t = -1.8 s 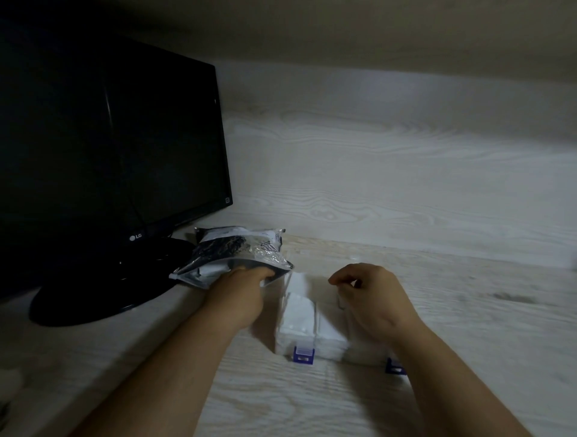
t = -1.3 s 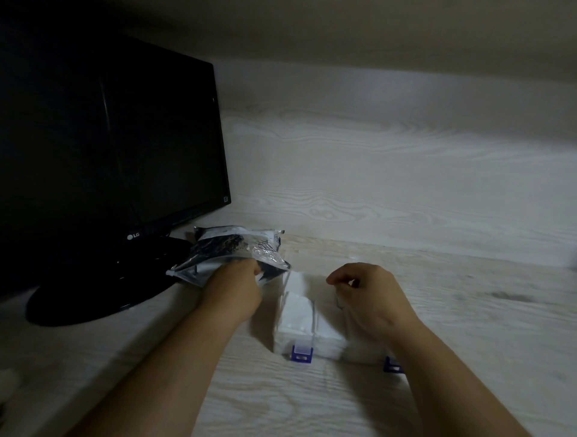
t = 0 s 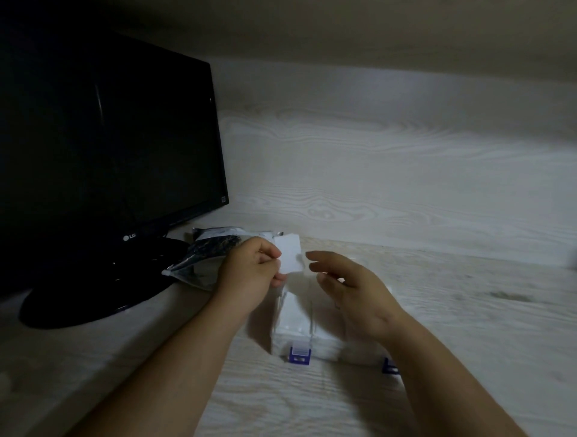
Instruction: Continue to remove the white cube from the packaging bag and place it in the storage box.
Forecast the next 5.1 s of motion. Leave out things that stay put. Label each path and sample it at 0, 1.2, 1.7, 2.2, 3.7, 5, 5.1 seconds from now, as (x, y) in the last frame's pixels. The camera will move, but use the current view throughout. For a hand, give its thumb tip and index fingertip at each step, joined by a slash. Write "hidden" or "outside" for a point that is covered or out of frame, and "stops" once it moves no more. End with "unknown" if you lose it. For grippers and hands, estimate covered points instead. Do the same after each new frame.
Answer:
white square pad: (288, 253) (296, 284) stops
white square pad: hidden hidden hidden hidden (257, 272) (317, 258) (320, 259)
left hand: (270, 265)/(278, 258) (286, 288)/(295, 278) (290, 291)/(297, 284) (243, 273)/(261, 265) (250, 270)/(248, 267) (307, 259)/(311, 240) (310, 260)/(305, 239)
right hand: (319, 271)/(304, 253) (309, 286)/(303, 297) (306, 282)/(311, 307) (324, 275)/(311, 274) (330, 273)/(320, 270) (329, 261)/(339, 259) (330, 260)/(339, 260)

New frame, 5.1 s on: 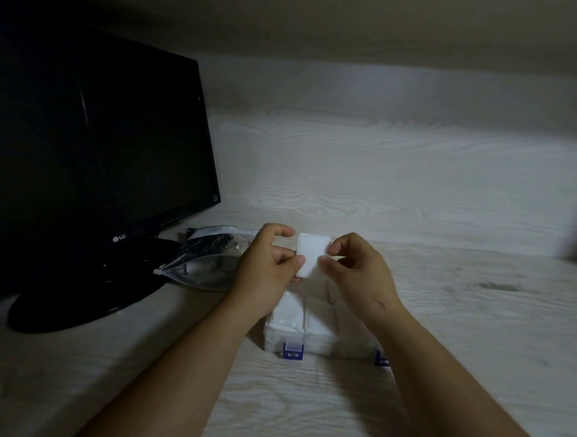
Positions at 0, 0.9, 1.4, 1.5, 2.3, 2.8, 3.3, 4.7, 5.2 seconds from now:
white square pad: (312, 255) (315, 273) (316, 282) (316, 284) (314, 286) (315, 285) (315, 285) hidden hidden
white square pad: hidden hidden hidden hidden hidden hidden (228, 283) (286, 263) (289, 275)
left hand: (302, 256)/(297, 236) (308, 273)/(314, 258) (302, 278)/(311, 265) (305, 281)/(310, 269) (303, 284)/(309, 295) (236, 281)/(239, 285) (219, 283)/(220, 266) (275, 264)/(283, 253) (279, 270)/(291, 262)
right hand: (322, 256)/(331, 255) (324, 267)/(318, 263) (327, 273)/(320, 273) (327, 274)/(317, 276) (333, 284)/(312, 289) (336, 277)/(316, 275) (333, 277)/(315, 276) (315, 269)/(294, 263) (312, 278)/(294, 272)

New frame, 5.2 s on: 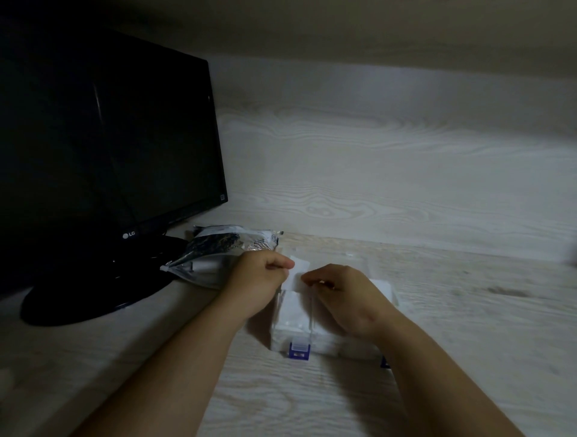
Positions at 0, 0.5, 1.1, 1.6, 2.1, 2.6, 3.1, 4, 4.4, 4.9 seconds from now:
white square pad: hidden hidden hidden hidden hidden hidden (266, 278) (306, 256) (318, 266) (322, 284)
left hand: (285, 269)/(298, 262) (274, 275)/(295, 275) (261, 273)/(280, 278) (244, 281)/(245, 262) (257, 280)/(251, 280) (258, 286)/(248, 278) (248, 259)/(251, 272) (295, 258)/(293, 245) (293, 274)/(317, 255) (306, 287)/(321, 271)
right hand: (318, 279)/(300, 272) (313, 282)/(299, 281) (320, 284)/(302, 283) (327, 282)/(305, 281) (327, 284)/(305, 281) (323, 284)/(305, 279) (325, 281)/(306, 278) (327, 268)/(314, 261) (334, 265)/(323, 258) (335, 281)/(325, 281)

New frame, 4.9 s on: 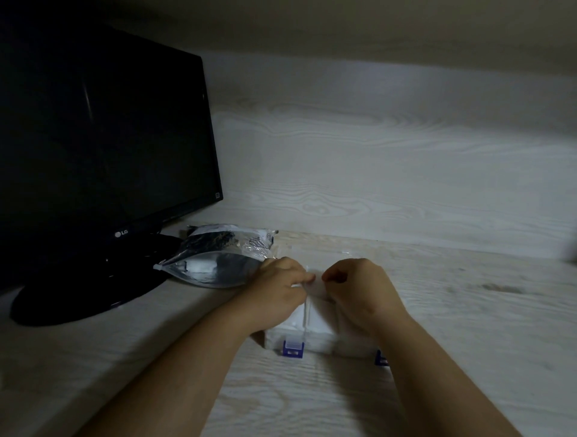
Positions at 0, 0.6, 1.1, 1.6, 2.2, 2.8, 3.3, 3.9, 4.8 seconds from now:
white square pad: hidden hidden hidden hidden hidden hidden hidden (248, 260) (300, 261)
left hand: (300, 285)/(316, 269) (302, 288)/(316, 287) (249, 273)/(248, 278) (236, 267)/(229, 255) (236, 270)/(227, 258) (242, 270)/(228, 258) (231, 267)/(223, 257) (234, 255)/(247, 248) (291, 259)/(291, 255)
right hand: (330, 279)/(320, 279) (330, 282)/(321, 291) (332, 277)/(315, 274) (331, 279)/(314, 273) (329, 278)/(314, 273) (327, 278)/(312, 273) (327, 278)/(312, 274) (328, 277)/(312, 273) (313, 265)/(309, 262)

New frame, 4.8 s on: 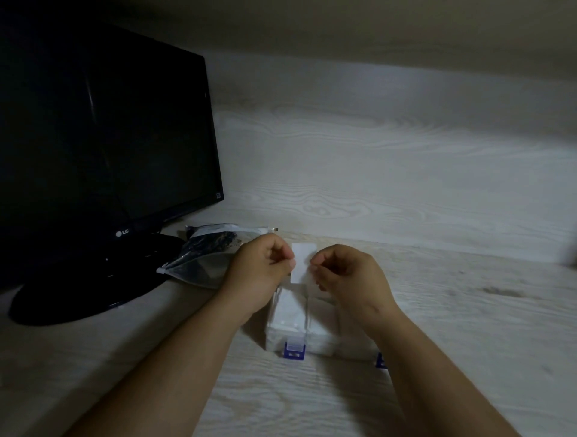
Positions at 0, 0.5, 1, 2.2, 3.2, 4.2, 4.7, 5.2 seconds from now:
white square pad: (302, 262) (293, 273) (291, 280) stops
white square pad: hidden hidden hidden hidden hidden (239, 273) (261, 255) (294, 264)
left hand: (293, 260)/(292, 256) (281, 269)/(293, 261) (282, 278)/(290, 272) (241, 276)/(243, 266) (234, 279)/(233, 266) (229, 264)/(229, 258) (248, 252)/(259, 243) (284, 246)/(287, 240)
right hand: (314, 266)/(310, 263) (315, 278)/(294, 269) (305, 286)/(295, 294) (320, 278)/(303, 270) (318, 278)/(304, 271) (316, 278)/(303, 272) (317, 276)/(304, 271) (314, 261)/(318, 259)

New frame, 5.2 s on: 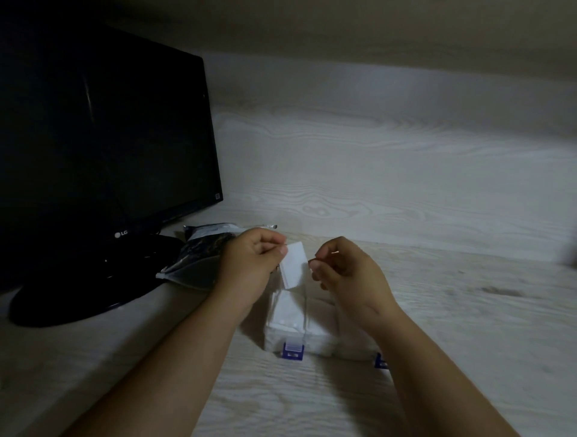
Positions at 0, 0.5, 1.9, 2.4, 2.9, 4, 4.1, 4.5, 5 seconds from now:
white square pad: (293, 265) (328, 258) (343, 291) (341, 287) hidden hidden hidden hidden hidden
white square pad: hidden hidden (234, 277) (238, 277) (241, 277) (244, 279) (246, 280) (245, 279) (246, 274)
left hand: (283, 247)/(286, 240) (308, 270)/(326, 252) (333, 307)/(328, 300) (271, 265)/(289, 257) (229, 280)/(241, 266) (241, 273)/(244, 276) (241, 271)/(242, 279) (232, 280)/(237, 279) (234, 263)/(242, 265)
right hand: (312, 261)/(317, 259) (337, 260)/(339, 259) (355, 295)/(351, 292) (359, 271)/(340, 265) (342, 274)/(328, 270) stops

